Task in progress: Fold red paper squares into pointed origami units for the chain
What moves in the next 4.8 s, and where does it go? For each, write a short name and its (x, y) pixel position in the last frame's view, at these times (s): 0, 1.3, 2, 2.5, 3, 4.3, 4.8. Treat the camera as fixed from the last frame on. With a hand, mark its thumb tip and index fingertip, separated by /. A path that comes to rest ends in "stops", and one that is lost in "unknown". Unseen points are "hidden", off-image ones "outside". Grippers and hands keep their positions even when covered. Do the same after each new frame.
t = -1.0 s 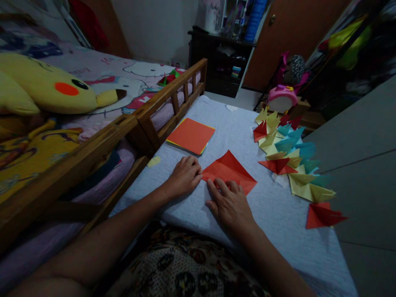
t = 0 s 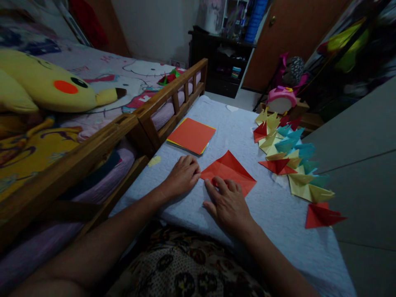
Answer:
creased red paper square: (229, 173) (228, 173) (229, 173) (228, 173) (228, 175) (235, 181) (232, 181)
left hand: (198, 173)/(199, 175) (195, 189)/(196, 180) (203, 194)/(207, 181) (207, 199)/(212, 186) (203, 198)/(206, 184) (209, 183)/(210, 187) (208, 184)/(209, 187)
right hand: (203, 203)/(205, 181) (201, 199)/(203, 180) (206, 202)/(209, 182) (218, 213)/(221, 190) (245, 218)/(244, 201) (240, 205)/(233, 200) (238, 206)/(231, 202)

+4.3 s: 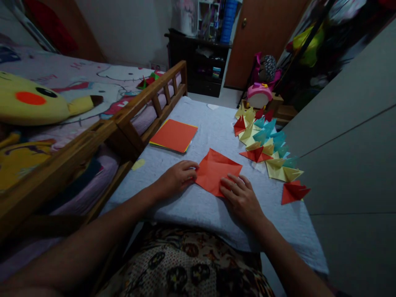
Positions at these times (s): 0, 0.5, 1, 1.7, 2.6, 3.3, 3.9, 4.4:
left hand: (194, 178)/(196, 182) (193, 179)/(195, 182) (195, 180)/(194, 183) (210, 201)/(217, 190) (212, 210)/(211, 186) stops
right hand: (224, 193)/(218, 190) (222, 195)/(216, 193) (224, 179)/(226, 183) (224, 180)/(227, 171) (225, 180)/(225, 181) stops

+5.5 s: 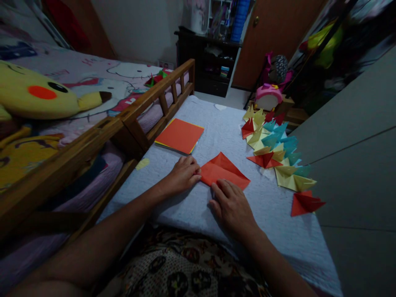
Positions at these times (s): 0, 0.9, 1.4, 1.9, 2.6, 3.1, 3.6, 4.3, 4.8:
left hand: (200, 175)/(198, 177) (197, 173)/(194, 176) (196, 173)/(194, 174) (192, 172)/(191, 174) (187, 185)/(195, 179) (190, 173)/(191, 172) (194, 173)/(191, 171) (191, 168)/(191, 170) (191, 174)/(193, 171)
right hand: (211, 200)/(211, 186) (200, 203)/(202, 182) (200, 202)/(203, 182) (199, 202)/(201, 181) (197, 199)/(200, 178) (197, 199)/(200, 178) (196, 199)/(200, 178) (192, 199)/(197, 178) (193, 198)/(197, 177)

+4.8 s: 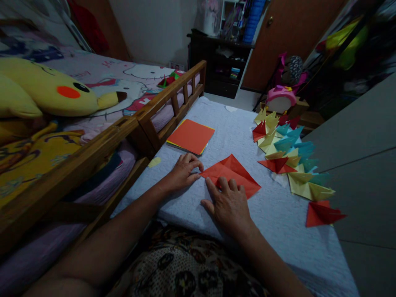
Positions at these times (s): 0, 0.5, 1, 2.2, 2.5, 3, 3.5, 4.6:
left hand: (200, 175)/(203, 172) (202, 174)/(202, 175) (203, 172)/(201, 173) (203, 174)/(202, 174) (203, 173)/(202, 174) (202, 184)/(209, 176) (205, 196)/(207, 178) (204, 194)/(209, 181)
right hand: (202, 199)/(207, 178) (203, 200)/(210, 181) (199, 201)/(205, 179) (213, 178)/(215, 179) stops

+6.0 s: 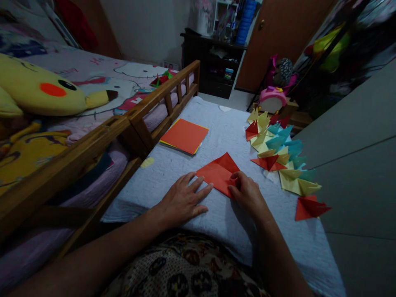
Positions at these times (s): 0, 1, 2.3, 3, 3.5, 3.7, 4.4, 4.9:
creased red paper square: (222, 174) (224, 174) (226, 173) (226, 176) (225, 177) (228, 178) (232, 180) (234, 180)
left hand: (205, 209)/(210, 186) (210, 212)/(217, 188) (211, 210)/(214, 186) (208, 208)/(210, 185) (204, 202)/(210, 186) (211, 191)/(221, 176) (205, 185)/(212, 190) (207, 185)/(206, 192)
right hand: (231, 185)/(230, 179) (232, 183)/(233, 190) (218, 200)/(214, 187) (228, 215)/(227, 200) (241, 216)/(236, 211) (243, 207)/(241, 198) (245, 207)/(239, 188) (249, 209)/(250, 187)

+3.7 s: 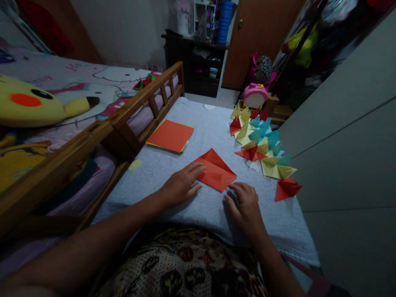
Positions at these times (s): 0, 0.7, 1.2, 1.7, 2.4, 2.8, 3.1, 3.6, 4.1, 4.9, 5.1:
left hand: (199, 185)/(206, 170) (191, 179)/(198, 183) (192, 178)/(191, 185) (195, 172)/(195, 172) (204, 166)/(205, 157) (204, 171)/(205, 175) (193, 166)/(193, 168) (189, 177)/(196, 174) (195, 182)/(203, 182) (196, 169)/(202, 162) (197, 172)/(200, 169)
right hand: (228, 196)/(227, 188) (231, 196)/(223, 178) (233, 196)/(231, 176) (241, 198)/(240, 182) (236, 170)/(233, 164) (235, 166)/(236, 156) (235, 169)/(234, 168) (228, 180)/(222, 178) (221, 187)/(211, 180) (222, 170)/(223, 162) (221, 171)/(218, 171)

